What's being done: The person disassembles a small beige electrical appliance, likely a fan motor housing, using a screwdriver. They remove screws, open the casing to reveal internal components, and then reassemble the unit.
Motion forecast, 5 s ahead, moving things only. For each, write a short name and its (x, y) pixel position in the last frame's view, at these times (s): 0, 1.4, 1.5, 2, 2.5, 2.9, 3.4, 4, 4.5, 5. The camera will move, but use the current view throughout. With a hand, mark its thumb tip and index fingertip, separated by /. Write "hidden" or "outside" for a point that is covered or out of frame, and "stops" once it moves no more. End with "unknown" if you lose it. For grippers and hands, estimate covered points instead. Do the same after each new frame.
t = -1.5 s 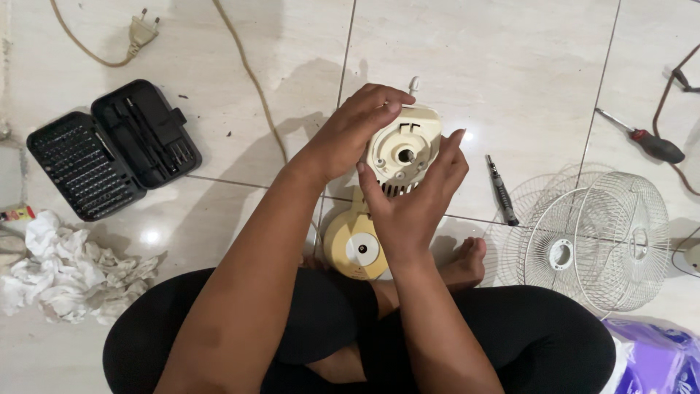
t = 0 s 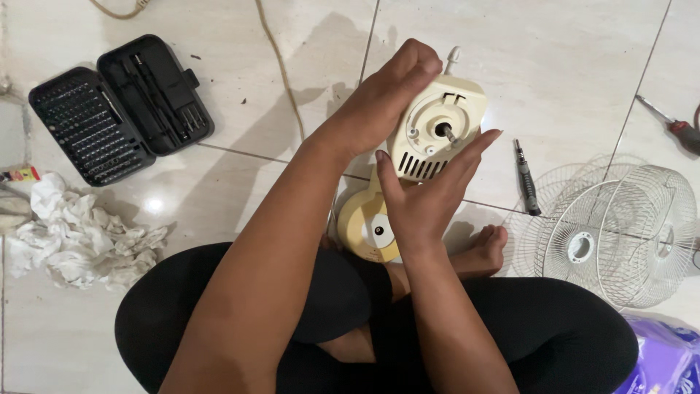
left hand: (428, 62)/(435, 77) (448, 90)/(444, 79) (449, 90)/(445, 78) (430, 77)/(427, 80) (424, 77)/(434, 80) (402, 65)/(424, 79) (397, 72)/(426, 64) (427, 108)/(419, 59) (419, 109)/(420, 66) (420, 107)/(421, 64)
right hand: (380, 157)/(497, 134) (390, 157)/(470, 133) (389, 158)/(472, 132) (386, 161)/(466, 134) (387, 161)/(461, 138) (387, 159)/(461, 139) (388, 153)/(459, 133) (443, 154)/(463, 125) (460, 154)/(459, 105) (458, 154)/(452, 109)

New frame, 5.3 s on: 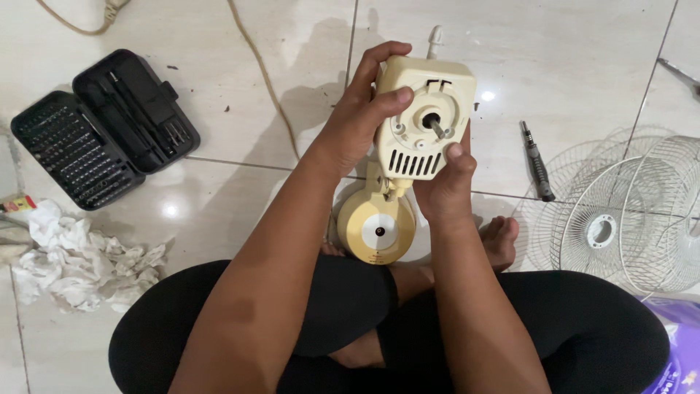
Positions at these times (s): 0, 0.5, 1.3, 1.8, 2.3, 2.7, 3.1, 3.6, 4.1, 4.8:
beige fan motor housing: (424, 119) (426, 118) (418, 114) (410, 100) (419, 88) (410, 133) (417, 119) (414, 124) stops
small metal screw: hidden hidden hidden outside hidden hidden hidden hidden (481, 142) (453, 141)
left hand: (408, 97)/(406, 49) (415, 98)/(407, 48) (407, 94)/(407, 45) (392, 85)/(398, 36) (396, 92)/(401, 49) (393, 119)/(400, 70) (401, 96)/(404, 52) (399, 105)/(401, 58) stops
right hand: (453, 147)/(443, 93) (454, 144)/(434, 100) (478, 123)/(450, 84) outside outside (492, 33)/(485, 26) (562, 103)/(552, 87) (487, 166)/(478, 157) (477, 152)/(474, 150) (458, 154)/(453, 146)

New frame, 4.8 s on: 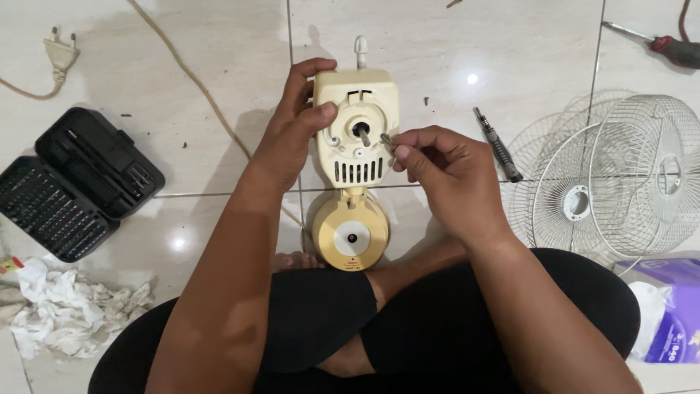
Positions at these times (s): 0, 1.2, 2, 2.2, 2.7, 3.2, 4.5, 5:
gray and black precision screwdriver: (498, 147) (493, 131) (431, 190) (427, 189) (404, 183) (384, 189) (375, 183) (376, 182)
left hand: (330, 112)/(332, 65) (332, 105)/(330, 61) (332, 102)/(331, 58) (333, 102)/(331, 57) (343, 102)/(337, 60) (348, 99)/(339, 56) stops
right hand: (398, 152)/(394, 145) (497, 139)/(513, 126) (442, 207)/(456, 199) (438, 205)/(452, 198) (423, 209)/(433, 198) (406, 220)/(410, 186) (399, 207)/(397, 179) (401, 212)/(398, 183)

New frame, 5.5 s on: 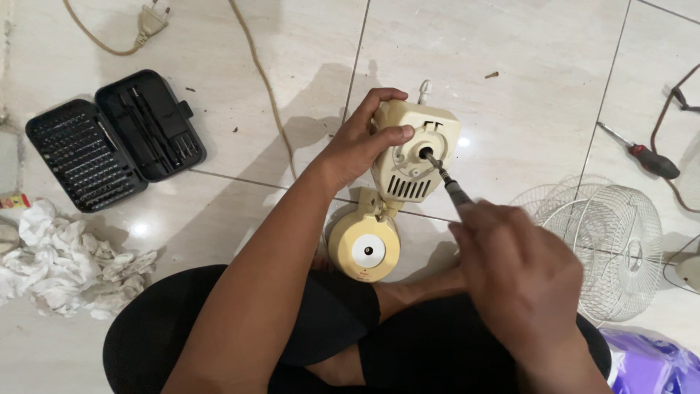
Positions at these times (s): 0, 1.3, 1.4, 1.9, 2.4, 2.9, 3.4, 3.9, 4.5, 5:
gray and black precision screwdriver: (458, 196) (462, 198) (472, 202) (457, 205) (461, 206) (452, 204) (464, 208) (471, 202) (465, 205) (563, 93)
left hand: (410, 133)/(404, 98) (409, 134)/(403, 99) (409, 135)/(403, 99) (408, 135)/(403, 99) (409, 138)/(404, 102) (407, 137)/(402, 101) (401, 133)/(398, 98) (399, 134)/(396, 98) (398, 136)/(394, 101) (394, 130)/(392, 94)
right hand: (462, 222)/(475, 207) (462, 226)/(483, 210) (464, 225)/(491, 216) (457, 231)/(478, 221) (449, 223)/(463, 209) (443, 233)/(456, 217) (450, 216)/(470, 200) (458, 208)/(476, 191) (448, 204)/(469, 191) (551, 84)/(551, 74)

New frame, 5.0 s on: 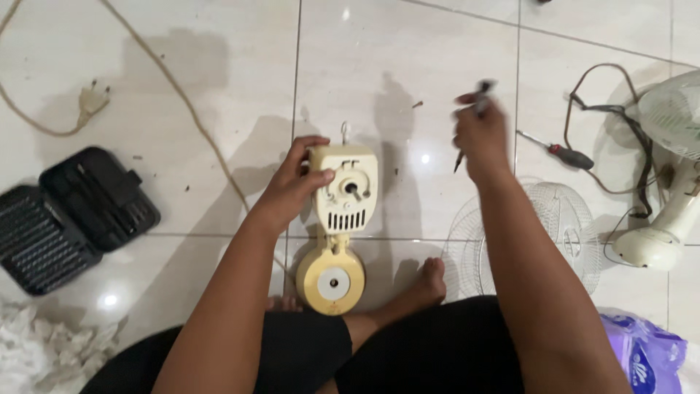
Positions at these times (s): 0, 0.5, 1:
gray and black precision screwdriver: (474, 123) (433, 113) (449, 157)
right hand: (462, 116)/(461, 108) (428, 114)/(428, 109) (427, 156)/(429, 155)

